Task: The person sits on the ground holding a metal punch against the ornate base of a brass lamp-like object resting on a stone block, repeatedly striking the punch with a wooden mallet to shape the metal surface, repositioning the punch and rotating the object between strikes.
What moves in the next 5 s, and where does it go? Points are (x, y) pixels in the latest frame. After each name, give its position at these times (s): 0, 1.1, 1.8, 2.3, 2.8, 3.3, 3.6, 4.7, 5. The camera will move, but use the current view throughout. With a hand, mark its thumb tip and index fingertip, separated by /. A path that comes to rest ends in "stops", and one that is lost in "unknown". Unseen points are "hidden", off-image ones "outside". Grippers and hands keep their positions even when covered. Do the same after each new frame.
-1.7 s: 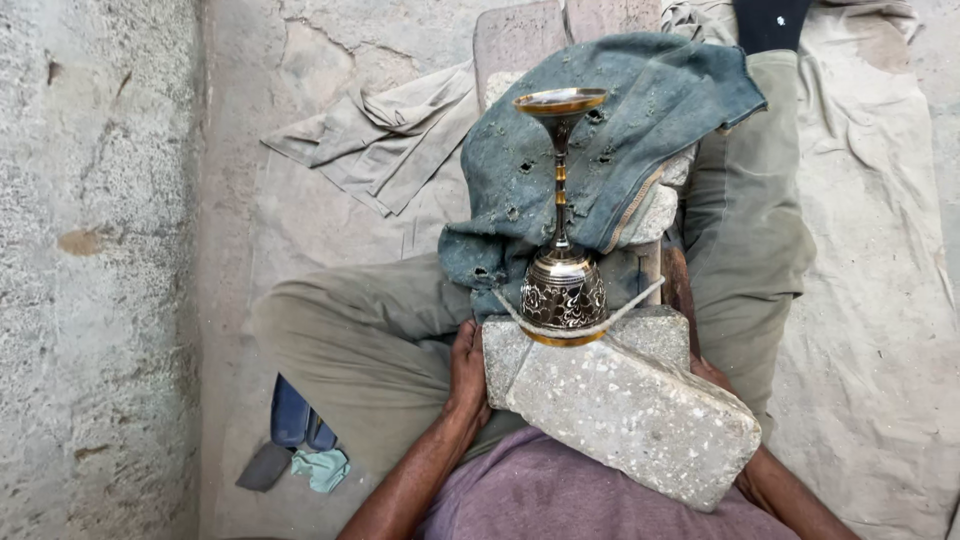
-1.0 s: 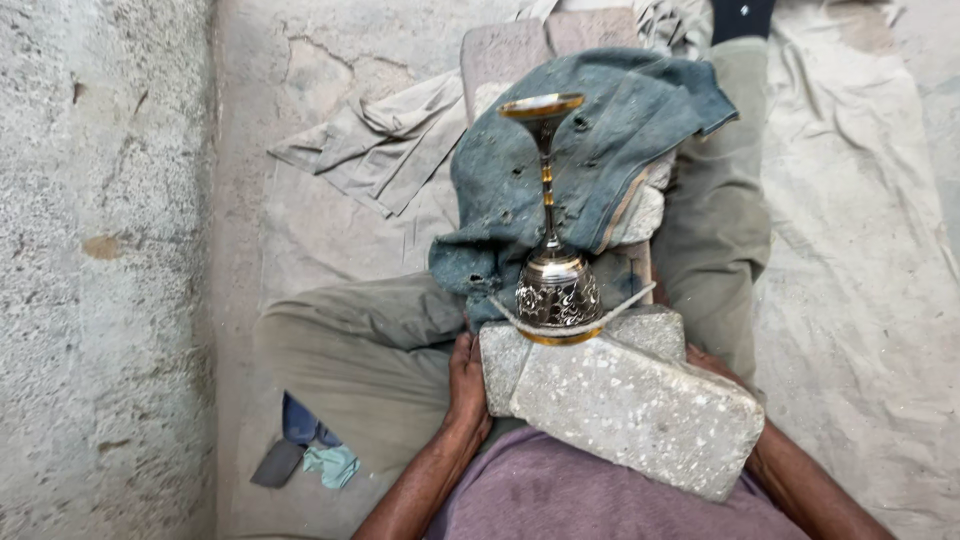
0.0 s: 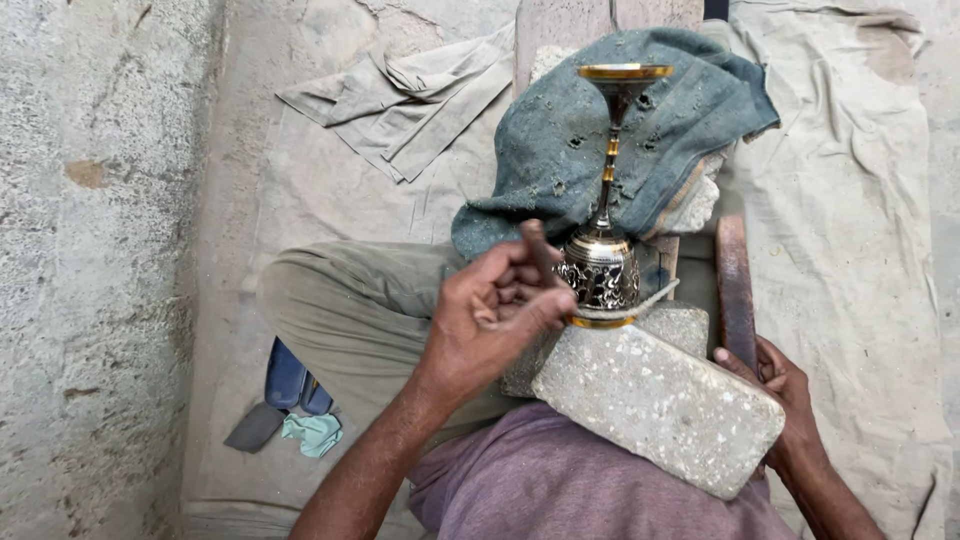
brown metal punch: (542, 256) (681, 241) (683, 244) (691, 243) (699, 248) (705, 256) (707, 257) (709, 268) (712, 270)
wooden mallet stick: (735, 300) (864, 245) (820, 271) (850, 258) (903, 297) (836, 286) (873, 288) (830, 300) (901, 330)
left hand: (565, 297)/(559, 257) (663, 282)/(720, 214) (660, 285)/(695, 215) (665, 290)/(711, 210) (666, 294)/(714, 219) (668, 298)/(721, 232) (668, 298)/(725, 232) (667, 302)/(744, 251) (677, 308)/(752, 242)
right hand: (720, 356)/(725, 339) (811, 344)/(828, 311) (869, 338)/(860, 301) (871, 325)/(871, 307) (831, 336)/(857, 297) (830, 349)/(846, 322) (822, 342)/(848, 338) (806, 360)/(826, 339) (809, 350)/(830, 343)

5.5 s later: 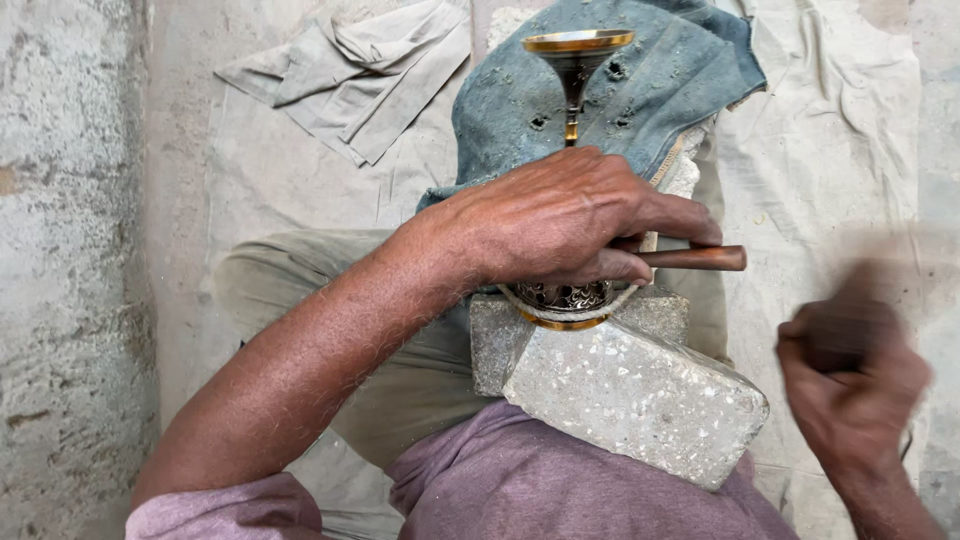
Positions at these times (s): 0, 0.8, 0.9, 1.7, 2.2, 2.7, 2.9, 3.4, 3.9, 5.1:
engraved brass goblet: (571, 138) (571, 138) (571, 138) (571, 138) (571, 138) (605, 202) (603, 196) (587, 210) (587, 210) (575, 210)
brown metal punch: (689, 260) (643, 201) (653, 214) (648, 231) hidden hidden hidden hidden hidden (496, 356)
wooden mallet stick: (855, 312) (865, 218) (858, 199) (751, 236) (726, 283) (840, 267) stops
torn blue cloth with stones: (595, 98) (595, 98) (595, 98) (595, 98) (595, 98) (595, 98) (595, 98) (592, 94) (581, 84) (581, 84)
left hand: (646, 290)/(720, 228) (630, 253)/(644, 183) (630, 263)/(659, 192) (610, 269)/(647, 225) (507, 330)/(467, 268) (589, 293)/(546, 221) (584, 291)/(540, 227) (492, 138)/(463, 94) (492, 252)/(462, 199) (561, 333)/(548, 305)
right hand: (778, 331)/(803, 321) (775, 273)/(807, 236) (770, 275)/(801, 247) (770, 313)/(770, 282) (763, 351)/(747, 324) (718, 362)/(700, 347) (720, 362)/(689, 340) (714, 59)/(720, 22) (708, 133)/(724, 92) (595, 277)/(568, 241)

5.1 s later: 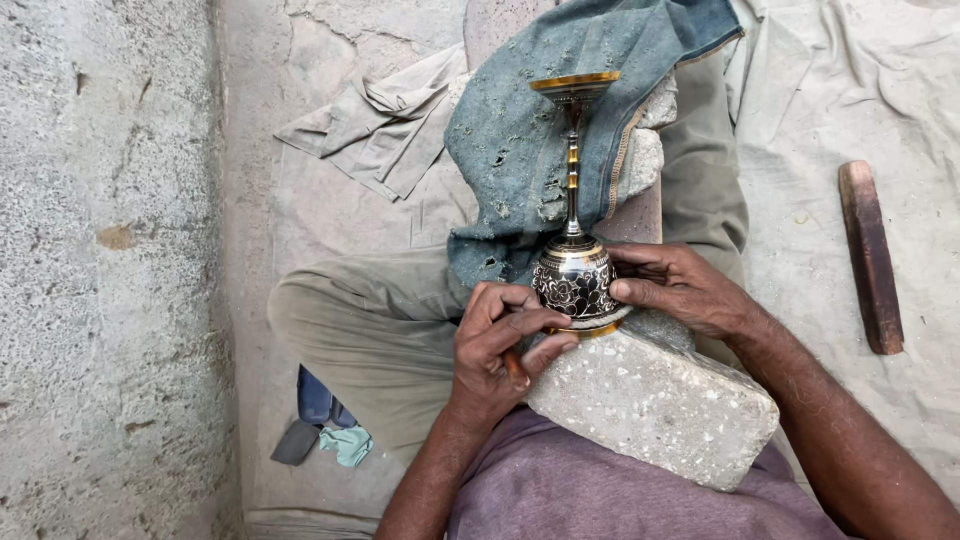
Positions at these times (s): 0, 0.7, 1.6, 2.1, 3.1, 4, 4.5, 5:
engraved brass goblet: (573, 228) (564, 198) stops
brown metal punch: (514, 368) (465, 283) (607, 234) (612, 225) (626, 229) (394, 264) (530, 267) (619, 250)
wooden mallet stick: (870, 258) (865, 239) (860, 301) (779, 200) (785, 195) (725, 252) (735, 249) (750, 284)
left hand: (576, 343)/(561, 317) (471, 299)/(467, 267) (611, 277)/(619, 208) (616, 272)/(618, 201) (622, 272)/(626, 193) (413, 284)/(398, 267) (553, 299)/(547, 263) (616, 296)/(617, 230)
right hand: (615, 289)/(590, 256) (841, 255)/(865, 232) (817, 275)/(833, 266) (764, 277)/(799, 288) (728, 264)/(761, 236) (711, 305)/(739, 280) (713, 302)/(745, 287) (720, 308)/(730, 299)

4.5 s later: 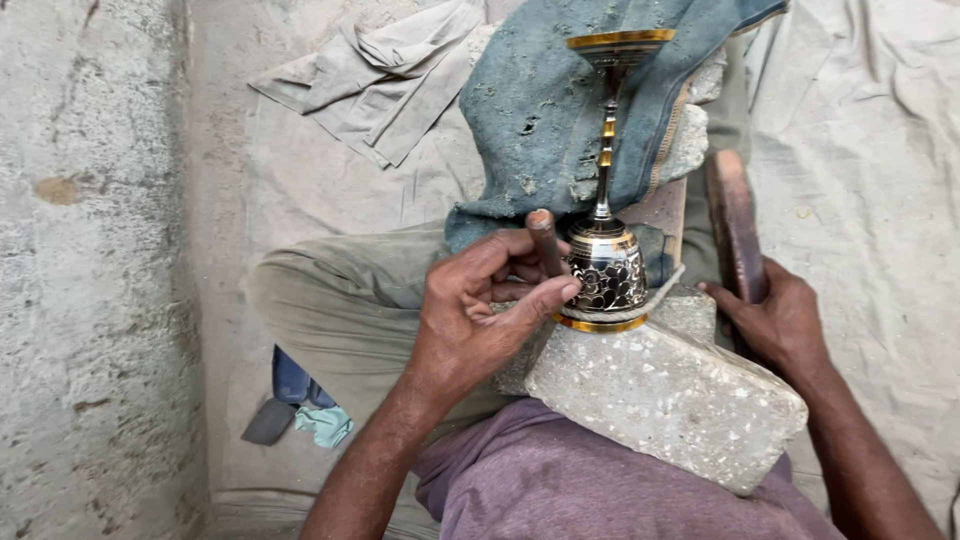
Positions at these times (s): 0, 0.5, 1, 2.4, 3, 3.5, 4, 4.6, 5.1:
brown metal punch: (546, 249) (649, 236) (559, 247) (656, 192) (673, 194) (677, 200) (684, 204) stops
wooden mallet stick: (739, 240) (747, 277) (757, 273) outside outside outside outside outside outside
left hand: (569, 285)/(563, 245) (642, 286)/(649, 214) (576, 283)/(567, 214) (651, 252)/(660, 160) (660, 253)/(675, 158) (664, 258)/(684, 165) (665, 264)/(695, 165) (673, 267)/(709, 175) (678, 262)/(720, 172)
right hand: (708, 292)/(738, 279) (715, 299)/(723, 290) (721, 300)/(726, 290) outside outside outside outside outside outside

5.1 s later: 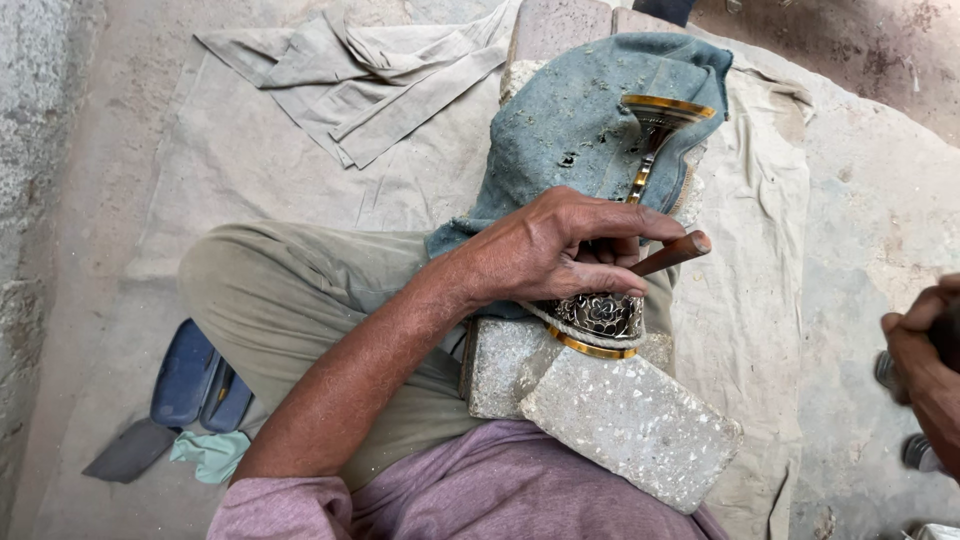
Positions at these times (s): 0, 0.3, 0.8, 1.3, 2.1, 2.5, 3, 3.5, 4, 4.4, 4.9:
engraved brass goblet: (634, 193) (634, 193) (634, 193) (634, 193) (634, 193) (634, 193) (634, 193) (634, 193) (621, 248) (638, 250) (685, 213)
brown metal punch: (669, 255) (671, 257) (674, 259) (675, 263) (683, 255) (686, 270) (681, 278) (584, 231) (481, 356) (481, 334) (481, 307)
wooden mallet stick: (946, 333) (928, 356) (886, 289) (899, 296) (920, 320) (849, 304) (813, 311) (743, 315) hidden hidden hidden
left hand: (649, 302)/(699, 232) (647, 302)/(700, 238) (639, 304)/(694, 239) (642, 305)/(697, 238) (650, 299)/(709, 235) (648, 311)/(710, 244) (649, 318)/(707, 255) (582, 278)/(600, 210) (534, 347)/(541, 310) (536, 358)/(550, 325) (500, 324)/(495, 284)
right hand: (873, 346)/(893, 327) (879, 350)/(900, 328) (888, 348)/(902, 315) (899, 343)/(909, 352) (840, 346)/(860, 346) (823, 352)/(837, 347) (832, 354)/(844, 342) (705, 361)/(726, 338) (608, 315)/(602, 287) (588, 321)/(552, 267) (626, 343)/(627, 310)

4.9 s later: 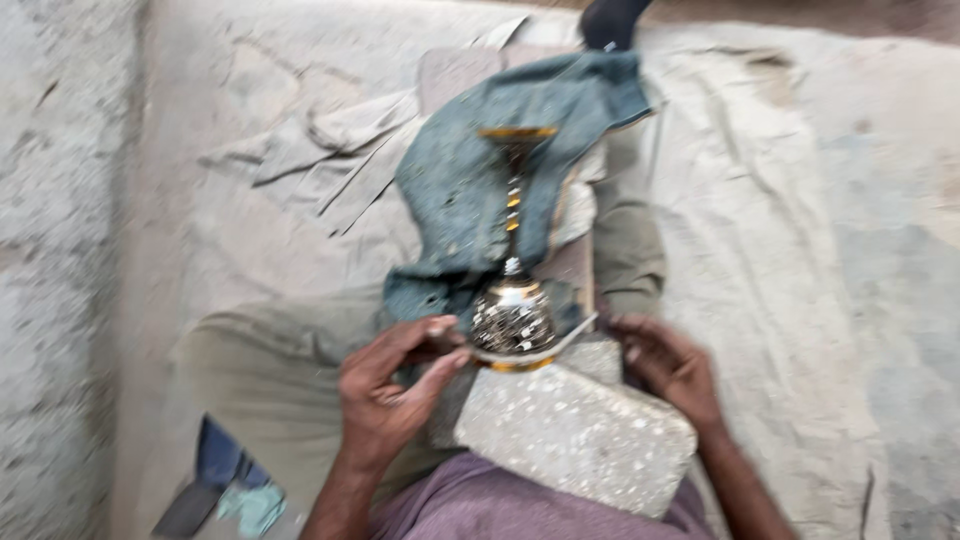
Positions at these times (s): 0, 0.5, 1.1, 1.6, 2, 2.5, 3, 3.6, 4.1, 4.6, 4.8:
brown metal punch: (435, 342) (438, 299) (527, 255) (566, 266) (546, 262) (553, 267) (547, 269) (527, 263) (541, 274) (531, 262) (533, 263)
wooden mallet stick: hidden (651, 347) (647, 348) (661, 334) (647, 327) (652, 312) (631, 284) (641, 263) (610, 283) (623, 252) (634, 251)
left hand: (458, 355)/(443, 319) (463, 342)/(458, 294) (531, 295)/(538, 236) (546, 310)/(568, 251) (530, 303)/(550, 249) (539, 306)/(563, 245) (534, 307)/(546, 258) (521, 306)/(528, 249) (529, 309)/(539, 257) (525, 306)/(531, 241) (524, 305)/(530, 242)
right hand: (627, 351)/(624, 318) (665, 378)/(647, 317) (670, 354)/(634, 335) (650, 391)/(634, 331) (629, 385)/(632, 347) (638, 375)/(643, 329) (634, 365)/(639, 292) (637, 352)/(647, 281) (644, 353)/(644, 302) (645, 336)/(642, 277) (652, 327)/(656, 273)

